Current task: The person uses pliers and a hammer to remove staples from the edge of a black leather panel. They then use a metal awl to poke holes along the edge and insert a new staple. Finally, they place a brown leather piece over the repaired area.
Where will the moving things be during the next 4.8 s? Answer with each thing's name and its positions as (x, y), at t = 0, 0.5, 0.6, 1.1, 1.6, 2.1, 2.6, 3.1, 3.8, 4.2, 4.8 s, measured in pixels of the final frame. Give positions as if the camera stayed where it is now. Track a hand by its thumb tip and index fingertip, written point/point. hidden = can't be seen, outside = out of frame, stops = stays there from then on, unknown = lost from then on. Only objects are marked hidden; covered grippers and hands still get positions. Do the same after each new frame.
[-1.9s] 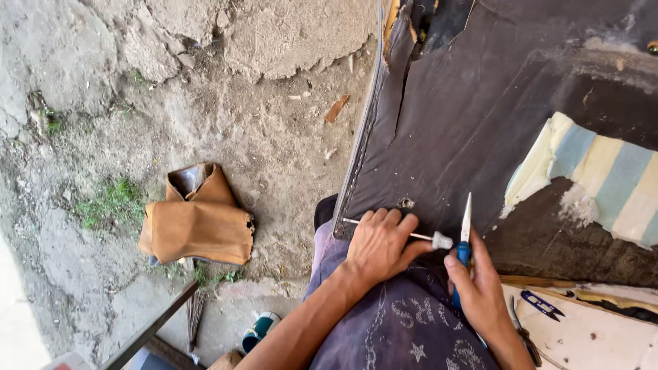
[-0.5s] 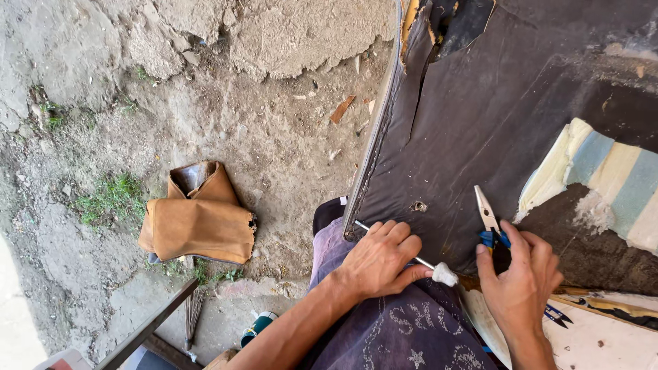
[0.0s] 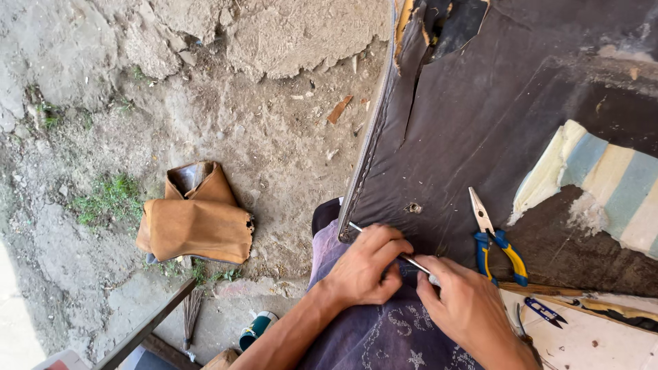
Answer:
metal awl with white handle: (409, 259) (380, 245) (390, 254) (385, 246) (385, 251) (395, 240) (387, 248) (384, 251) (381, 249) (363, 240) (376, 243)
left hand: (391, 267)/(402, 247) (375, 248)/(341, 196) (376, 248)/(342, 196) (370, 240)/(342, 198) (365, 237)/(341, 199) (371, 233)/(344, 190) (369, 230)/(345, 188) (351, 232)/(344, 195) (350, 233)/(346, 195) (352, 239)/(341, 193) (338, 215)/(341, 195)
right hand: (419, 275)/(419, 253) (398, 271)/(386, 242) (397, 269)/(386, 244) (406, 264)/(395, 235) (404, 262)/(380, 252) (413, 265)/(402, 234) (399, 259)/(387, 240) (402, 275)/(389, 244) (396, 281)/(384, 241) (389, 282)/(374, 236) (399, 273)/(382, 237)

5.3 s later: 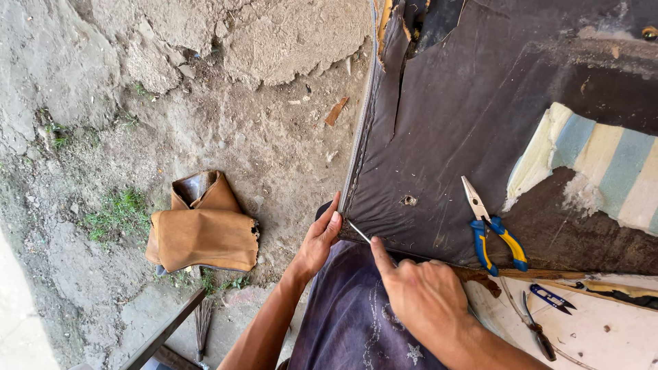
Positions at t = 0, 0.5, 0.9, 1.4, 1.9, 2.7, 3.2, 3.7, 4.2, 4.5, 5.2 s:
blue and yellow needle-nose pliers: (486, 222) (486, 222) (486, 222) (486, 222) (486, 222) (494, 230) (498, 234) (436, 273) (406, 256) (399, 241) (381, 241)
metal awl with white handle: (369, 242) (374, 238) (387, 245) (388, 241) (379, 248) (454, 174) (433, 182) stops
left hand: (338, 215)/(340, 195) (332, 209)/(337, 193) (341, 211)/(341, 194) (338, 209)/(340, 192) (338, 210)/(339, 194) (332, 214)/(334, 202) (355, 238)/(340, 226) (335, 228)/(336, 220) (350, 232)/(338, 209) (359, 236)/(338, 202) (363, 240)/(337, 202)
right hand: (399, 277)/(378, 234) (396, 256)/(378, 230) (402, 254)/(382, 247) (400, 251)/(392, 230) (389, 258)/(379, 251) (464, 210)/(475, 180) (491, 247)/(511, 221) (450, 297)/(427, 270) (419, 274)/(395, 256) (409, 256)/(389, 248) (380, 252)/(379, 226)

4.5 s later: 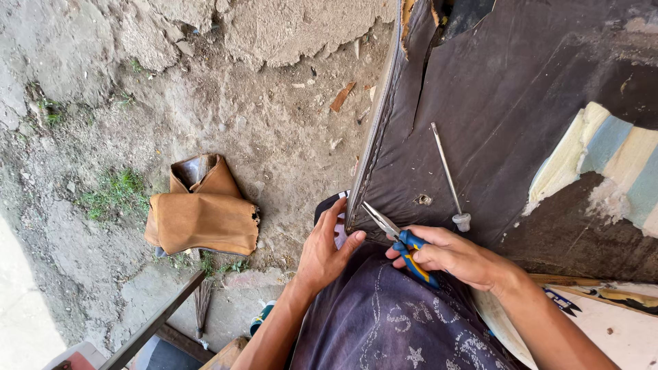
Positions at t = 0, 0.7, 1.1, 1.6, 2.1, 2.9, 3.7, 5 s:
blue and yellow needle-nose pliers: (405, 239) (389, 241) (399, 245) (397, 248) (439, 227) (414, 227) (409, 229) (410, 217)
left hand: (364, 232)/(342, 196) (367, 236)/(341, 195) (369, 235)/(344, 193) (369, 236)/(344, 193) (362, 198)/(341, 167) (376, 210)/(354, 166) (377, 212)/(356, 167) (384, 219)/(351, 166)
right hand: (416, 255)/(394, 244) (386, 251)/(386, 224) (398, 260)/(393, 251) (396, 256)/(396, 230) (435, 247)/(422, 217) (410, 245)/(401, 233) (401, 246)/(390, 230) (409, 232)/(411, 222)

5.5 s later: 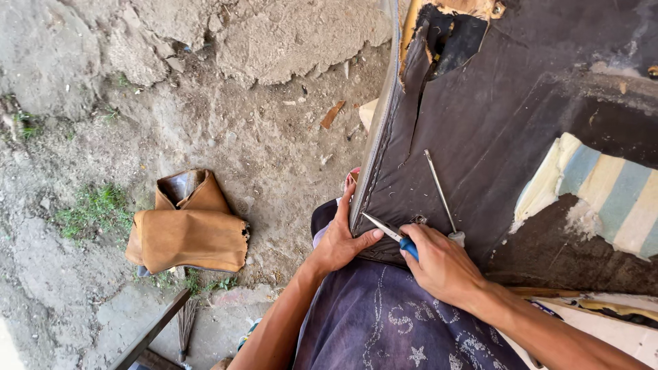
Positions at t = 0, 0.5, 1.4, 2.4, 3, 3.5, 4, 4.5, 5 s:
blue and yellow needle-nose pliers: (405, 243) (402, 233) (398, 252) (526, 213) (525, 218) stops
metal awl with white handle: (444, 201) (444, 201) (444, 201) (444, 201) (442, 202) (462, 202) (466, 204) (462, 198) (457, 205)
worn black leather panel: (512, 155) (510, 158) (506, 156) (496, 152) stops
left hand: (381, 237)/(349, 187) (381, 240)/(349, 188) (380, 239)/(348, 189) (411, 232)/(422, 198) (431, 213)/(453, 206) (420, 190)/(428, 180) (347, 190)/(348, 178) (364, 215)/(364, 201) (373, 221)/(373, 204)
right hand: (403, 254)/(405, 232) (422, 249)/(408, 215) (394, 255)/(382, 259) (513, 226)/(536, 194) (513, 230)/(549, 204) (478, 210)/(472, 203) (488, 201)/(480, 196) (481, 191)/(475, 186) (472, 212)/(466, 202)

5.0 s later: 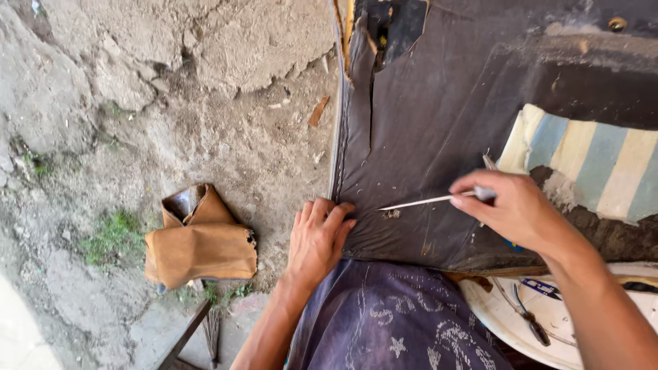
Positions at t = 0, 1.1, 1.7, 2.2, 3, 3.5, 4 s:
metal awl with white handle: (440, 198) (423, 252) (416, 247) (404, 233) (412, 211) (399, 193) (401, 199)
left hand: (353, 224)/(351, 207) (393, 198)/(395, 190) (338, 187)/(326, 162) (337, 188)/(327, 163) (336, 182)/(327, 161) stops
right hand: (454, 204)/(450, 194) (433, 275)/(432, 255) (422, 262)/(421, 250) (406, 239)/(406, 233) (418, 212)/(429, 207) (398, 170)/(405, 161) (398, 183)/(402, 180)

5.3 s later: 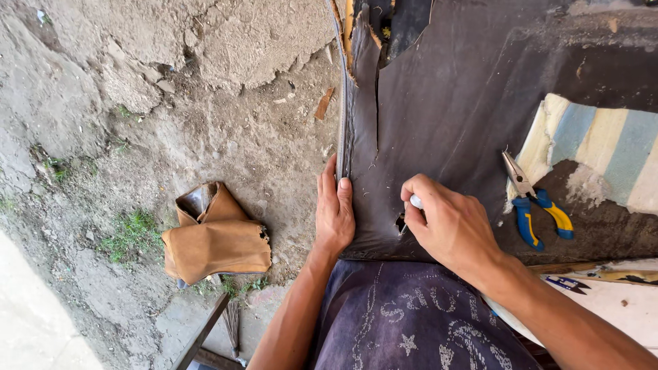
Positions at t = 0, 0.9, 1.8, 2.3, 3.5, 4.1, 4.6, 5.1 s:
metal awl with white handle: (410, 214) (413, 220) (396, 221) (426, 202) hidden (414, 205) (423, 211) (442, 189)
left hand: (344, 178)/(331, 154) (341, 173)/(330, 151) (330, 168)/(335, 148) (382, 214)/(389, 196) (411, 237)/(403, 233) (409, 236)/(400, 233) (409, 232)/(400, 228) (397, 227)/(396, 230)
right hand: (409, 205)/(411, 194) (411, 210)/(428, 211) (394, 231)/(407, 223) (430, 194)/(442, 185) (404, 195)/(407, 192) (406, 183)/(406, 183) (422, 193)/(419, 191) (449, 171)/(443, 169)

